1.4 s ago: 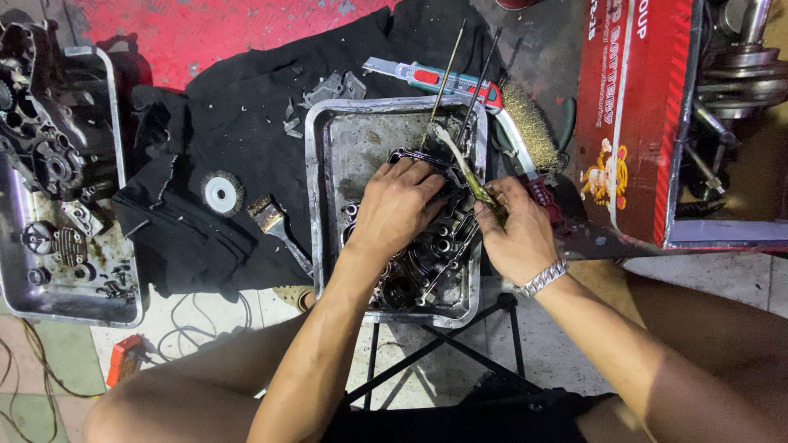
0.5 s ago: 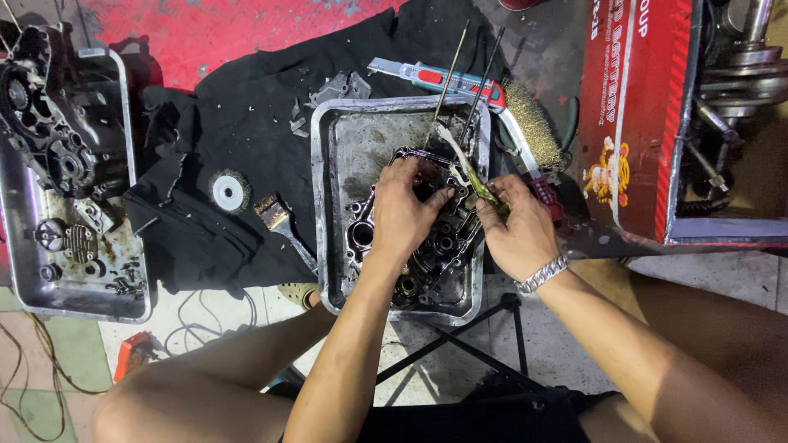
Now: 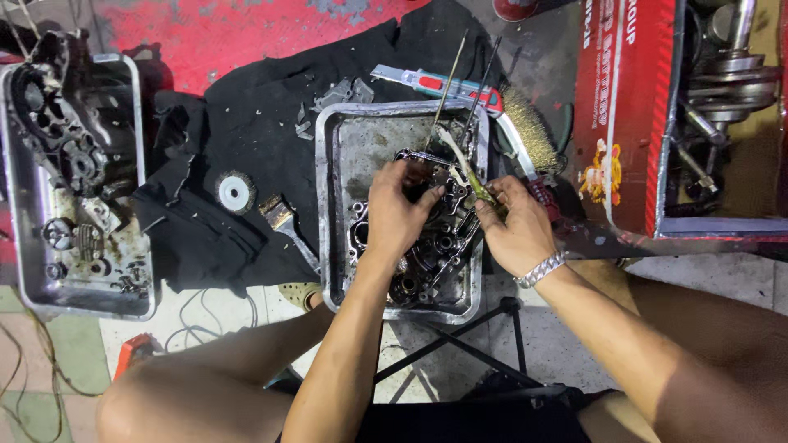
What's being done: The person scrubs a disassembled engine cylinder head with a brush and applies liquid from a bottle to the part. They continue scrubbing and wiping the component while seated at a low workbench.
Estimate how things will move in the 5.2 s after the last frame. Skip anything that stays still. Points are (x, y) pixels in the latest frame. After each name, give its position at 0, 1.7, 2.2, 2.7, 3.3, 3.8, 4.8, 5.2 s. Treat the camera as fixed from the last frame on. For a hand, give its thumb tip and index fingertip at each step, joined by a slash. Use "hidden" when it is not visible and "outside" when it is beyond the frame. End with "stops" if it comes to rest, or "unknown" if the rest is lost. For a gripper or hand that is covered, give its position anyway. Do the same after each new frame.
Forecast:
oily engine crankcase half with two long studs: (419, 234) (444, 271) stops
green and white toothbrush: (468, 172) hidden (342, 198) stops
black oil bottle with white-rimmed neck: hidden (6, 9) (101, 22) outside (159, 279) (389, 350) (419, 309) (477, 274)
left hand: (441, 190)/(422, 174) (268, 128)/(265, 139) (88, 3)/outside outside (252, 240)/(204, 190) (425, 277)/(376, 261) (429, 303)/(410, 253) (360, 178)/(335, 162)
right hand: (480, 203)/(491, 191) (472, 225)/(475, 215) unknown

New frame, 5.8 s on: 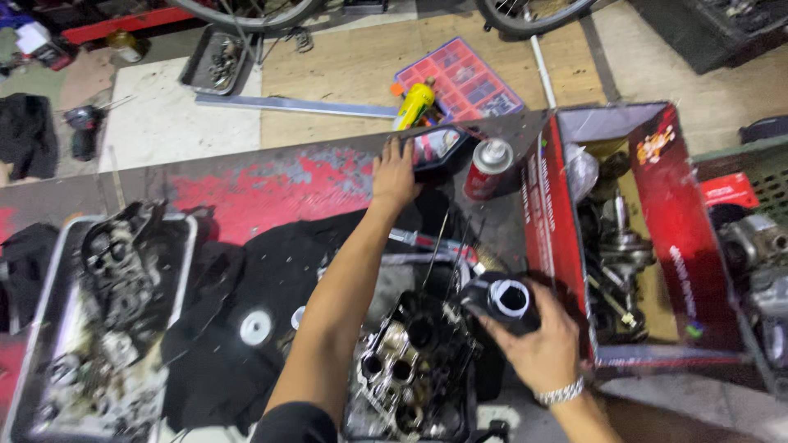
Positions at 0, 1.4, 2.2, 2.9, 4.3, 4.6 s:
black oil bottle with white-rimmed neck: (502, 304) (421, 184) (280, 255) (246, 287) (264, 301) (289, 187)
black oil bottle with red and white label: (433, 150) (294, 241) (157, 271) (129, 309) (182, 352) (202, 304)
left hand: (415, 189)/(404, 142) (334, 289)/(287, 220) (227, 302)/(156, 245) (224, 334)/(133, 270) (228, 297)/(223, 285) (231, 274)/(201, 259)
right hand: (485, 317)/(523, 283) (412, 195)/(442, 167) (291, 274)/(293, 230) (228, 325)/(246, 256) (332, 294)/(300, 252) (309, 200)/(325, 156)

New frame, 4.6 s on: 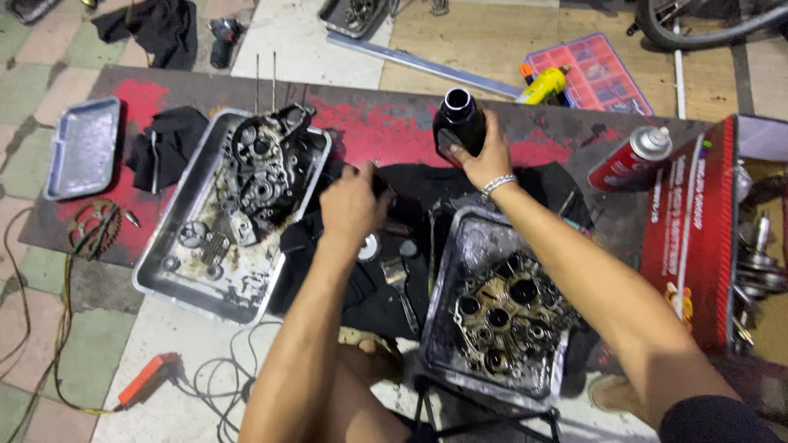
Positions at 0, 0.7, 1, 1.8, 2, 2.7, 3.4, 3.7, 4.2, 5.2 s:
oily engine crankcase half with two long studs: (507, 317) (507, 317) (507, 317) (507, 317) (507, 317) (507, 317) (479, 283) stops
black oil bottle with white-rimmed neck: (459, 127) (448, 124) (437, 126) stops
black oil bottle with red and white label: (388, 203) (391, 221) (395, 213) (503, 318) (541, 348) (548, 356) (589, 346) (584, 333) stops
left hand: (390, 193)/(368, 174) (395, 193)/(376, 195) (387, 198)/(383, 194) (498, 284)/(457, 278) (528, 345)/(535, 315) (517, 346)/(503, 316) (454, 273)/(445, 253) (457, 265)/(453, 244) stops
right hand: (453, 150)/(483, 111) (455, 149)/(483, 110) (399, 243)/(405, 189) (503, 332)/(511, 280) (533, 350)/(552, 300) (524, 366)/(537, 317) (560, 343)/(583, 310) (560, 331)/(585, 308) (557, 329)/(582, 313) (556, 326)/(585, 306)

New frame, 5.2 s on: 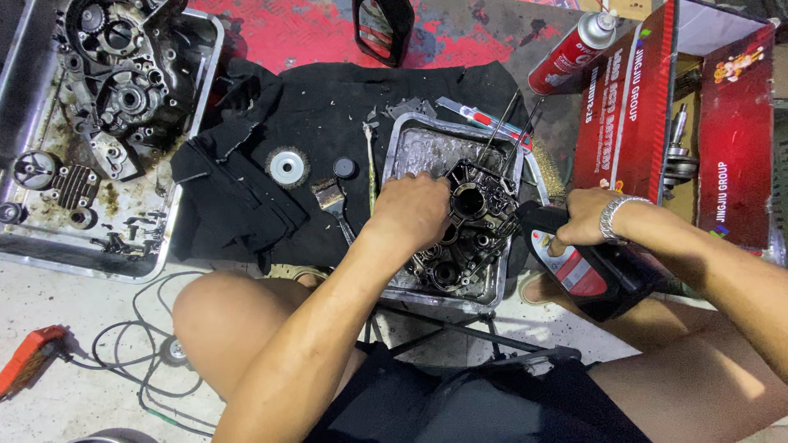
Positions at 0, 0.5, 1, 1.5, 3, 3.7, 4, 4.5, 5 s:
oily engine crankcase half with two long studs: (463, 225) (456, 222) (423, 195) (423, 195) (423, 195) (410, 193) (399, 201) (399, 192) (424, 191)
green and white toothbrush: (371, 166) (371, 166) (371, 166) (371, 166) (434, 187) (456, 181) (454, 190) (458, 196) (459, 200)
black oil bottle with red and white label: (591, 262) (531, 235) (293, 101) (257, 78) (294, 68) stops
left hand: (441, 218)/(436, 197) (461, 254)/(448, 197) (319, 124)/(285, 102) (270, 112)/(225, 93) (432, 226)/(422, 218) (376, 177)/(361, 166) (358, 184)/(351, 178) (367, 190)/(343, 161) (403, 189)/(376, 173)
right hand: (556, 257)/(580, 228) (528, 254)/(541, 192) (452, 213)/(453, 170) (479, 229)/(483, 208) (464, 233)/(467, 219) (476, 214)/(468, 196) (478, 224)/(467, 204) (482, 242)/(476, 221) (479, 238)/(473, 213)

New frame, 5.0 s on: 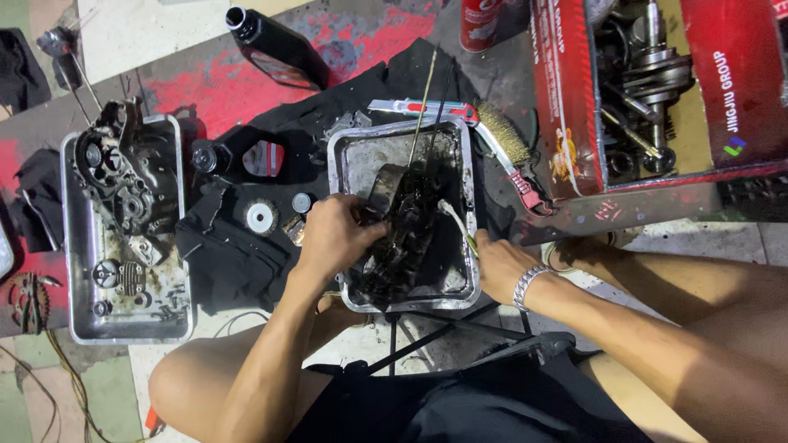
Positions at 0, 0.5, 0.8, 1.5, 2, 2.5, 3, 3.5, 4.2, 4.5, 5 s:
oily engine crankcase half with two long studs: (396, 234) (380, 217) (386, 216) (396, 224) (375, 218) (371, 217) (380, 221) (390, 224) stops
green and white toothbrush: (462, 229) (464, 224) (469, 234) (465, 187) (500, 196) (491, 193) hidden hidden hidden hidden hidden
black oil bottle with red and white label: (243, 159) (243, 159) (243, 159) (243, 159) (243, 159) (243, 159) (277, 130) (296, 132) (507, 243) stops
left hand: (383, 229)/(362, 212) (368, 229)/(344, 209) (368, 234)/(344, 203) (370, 244)/(347, 214) (342, 213)/(330, 206) (339, 211)/(327, 202) (361, 210)/(346, 202) (369, 209)/(357, 200) (374, 209)/(358, 197) stops
right hand: (487, 268)/(486, 239) (484, 266)/(486, 237) (465, 233)/(473, 222) (466, 182)/(462, 180) (503, 209)/(514, 197) (480, 192)/(498, 164) (308, 132)/(249, 94) (353, 157)/(346, 71) (482, 231)/(500, 200) (477, 227)/(500, 202) (476, 225)/(498, 204)

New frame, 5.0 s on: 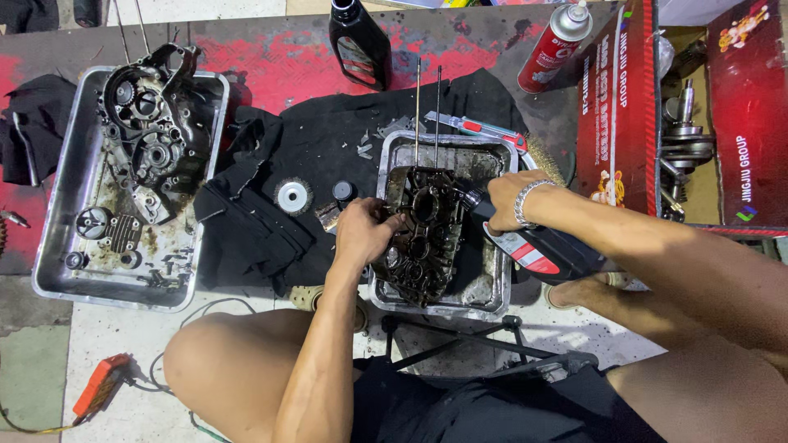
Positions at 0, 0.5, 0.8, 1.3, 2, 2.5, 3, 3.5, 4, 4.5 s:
oily engine crankcase half with two long studs: (421, 234) (421, 233) (417, 232) (422, 230) (417, 234) (454, 214) (457, 199) stops
black oil bottle with red and white label: (539, 242) (540, 251) (543, 240) (510, 61) (494, 62) stops
left hand: (403, 218)/(382, 209) (403, 217)/(382, 206) (395, 216)/(379, 208) (391, 214)/(376, 203) (386, 221)/(377, 208) (402, 219)/(396, 186) (405, 223)/(390, 183) (403, 213)/(386, 179) stops
right hand: (498, 231)/(514, 213) (497, 238)/(511, 220) (506, 236)/(515, 204) (498, 78)/(540, 38) (487, 155)/(498, 137) (520, 211)/(522, 178) (525, 211)/(531, 164) stops

